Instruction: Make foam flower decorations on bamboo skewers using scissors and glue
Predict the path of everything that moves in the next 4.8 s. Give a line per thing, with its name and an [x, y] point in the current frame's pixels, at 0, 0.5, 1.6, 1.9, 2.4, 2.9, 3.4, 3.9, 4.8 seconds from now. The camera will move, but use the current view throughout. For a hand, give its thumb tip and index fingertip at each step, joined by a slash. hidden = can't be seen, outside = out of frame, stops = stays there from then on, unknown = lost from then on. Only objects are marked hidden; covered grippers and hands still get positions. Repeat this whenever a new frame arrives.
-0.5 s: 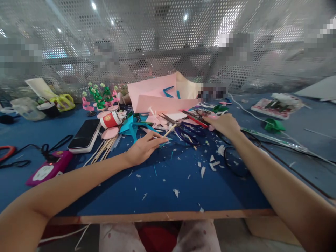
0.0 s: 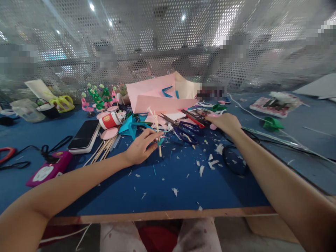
short bamboo skewer: [159, 139] [176, 157] stops
pink hot glue gun: [211, 116] [213, 114] [186, 117] [186, 118] [186, 117] [190, 115] [195, 114] [192, 115] [190, 116]
left hand: [157, 144]/[166, 134] [153, 137]/[154, 126] [148, 137]/[144, 136] [142, 123]/[146, 128] [148, 126]/[150, 123] [152, 131]/[153, 125] [149, 127]/[155, 127] [145, 128]/[151, 128] [150, 130]/[151, 124]
right hand: [205, 117]/[214, 125] [205, 115]/[216, 120] [182, 125]/[192, 122] [179, 127]/[190, 120] [179, 125]/[189, 122] [182, 123]/[194, 120] [186, 120]/[197, 119] [184, 122]/[195, 121] [183, 123]/[193, 123]

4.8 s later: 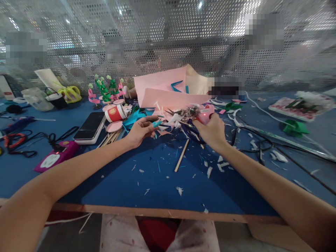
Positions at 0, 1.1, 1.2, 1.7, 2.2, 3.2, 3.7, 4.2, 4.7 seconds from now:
pink hot glue gun: [203, 113] [202, 113] [202, 113] [204, 111] [191, 116] [188, 116] [188, 116] [192, 114] [227, 105]
left hand: [156, 125]/[158, 119] [159, 131]/[155, 125] [159, 131]/[155, 125] [158, 129]/[153, 123] [159, 132]/[156, 125] [159, 132]/[156, 125] [160, 132]/[155, 125] [159, 131]/[154, 126] [158, 130]/[155, 124]
right hand: [193, 120]/[205, 120] [193, 120]/[203, 120] [193, 120]/[203, 121] [188, 122]/[206, 115] [183, 127]/[196, 119] [185, 127]/[193, 122] [186, 128]/[193, 122] [189, 124]/[199, 118] [221, 112]/[234, 107]

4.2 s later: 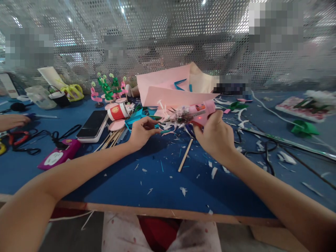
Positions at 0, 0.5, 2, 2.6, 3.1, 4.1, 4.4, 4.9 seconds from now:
short bamboo skewer: [185, 155] [185, 155] [185, 155] [190, 157] [196, 123] [176, 133] [172, 135] [172, 134]
pink hot glue gun: [197, 113] [233, 104] [236, 121] stops
right hand: [194, 124]/[204, 117] [227, 111]/[241, 106] [234, 107]/[261, 96] [185, 151]/[194, 160] [192, 125]/[189, 126] [180, 136]/[170, 132] [177, 138]/[167, 128] [181, 137]/[168, 131]

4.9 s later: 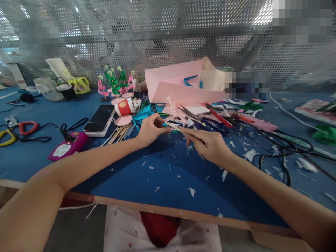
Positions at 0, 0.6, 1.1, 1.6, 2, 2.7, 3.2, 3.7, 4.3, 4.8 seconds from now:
short bamboo skewer: [184, 132] [185, 133] [184, 133] [185, 133] [185, 133] [185, 133] [185, 133] [190, 128] [187, 138] [185, 138]
small blue foam piece: [165, 125] [165, 124] [164, 124] [165, 124] [165, 125] [165, 125] [165, 125] [170, 118] [169, 120] [167, 123]
left hand: [173, 131]/[163, 124] [173, 131]/[164, 123] [174, 131]/[163, 123] [175, 131]/[163, 124] [175, 131]/[163, 124] [176, 132]/[163, 124] [176, 131]/[163, 124] [175, 133]/[167, 120] [173, 128]/[172, 112] [172, 127]/[173, 118]
right hand: [192, 136]/[178, 129] [193, 135]/[178, 130] [192, 135]/[177, 129] [193, 135]/[177, 130] [193, 135]/[177, 130] [193, 135]/[178, 129] [192, 136]/[178, 129] [191, 130]/[181, 126] [184, 133]/[175, 138] [183, 135]/[174, 138]

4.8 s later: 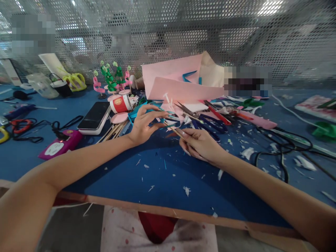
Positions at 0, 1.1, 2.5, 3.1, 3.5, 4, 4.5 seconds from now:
short bamboo skewer: [180, 136] [182, 129] [165, 135] [170, 141] [173, 142] [176, 143] [176, 143]
small blue foam piece: [162, 120] [171, 110] [172, 111] [187, 122] [191, 127] [195, 130] [196, 130]
left hand: [167, 125]/[168, 115] [167, 122]/[156, 98] [173, 126]/[175, 127] [181, 138]/[182, 137] [182, 146]/[184, 141] [184, 150]/[185, 146] [185, 151]/[184, 147]
right hand: [178, 133]/[169, 136] [182, 126]/[173, 129] unknown

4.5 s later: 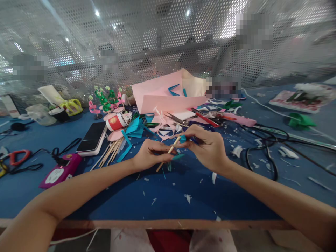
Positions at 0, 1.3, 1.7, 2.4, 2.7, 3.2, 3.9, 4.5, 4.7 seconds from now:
small blue foam piece: [183, 139] [183, 138] [183, 138] [183, 140] [183, 140] [171, 127] [175, 133] [178, 135] [178, 135]
left hand: [177, 159]/[177, 155] [177, 160]/[178, 157] [176, 160]/[178, 156] [176, 160]/[178, 156] [177, 160]/[179, 157] [170, 146]/[173, 149] [175, 152]/[176, 155] [176, 154]/[178, 155] [176, 154]/[179, 155]
right hand: [179, 142]/[177, 142] [179, 142]/[181, 143] [180, 142]/[177, 142] [182, 140]/[177, 142] [182, 140]/[178, 141] [186, 139]/[182, 131] [176, 141]/[171, 128] [178, 137]/[173, 131] [179, 137]/[173, 131]

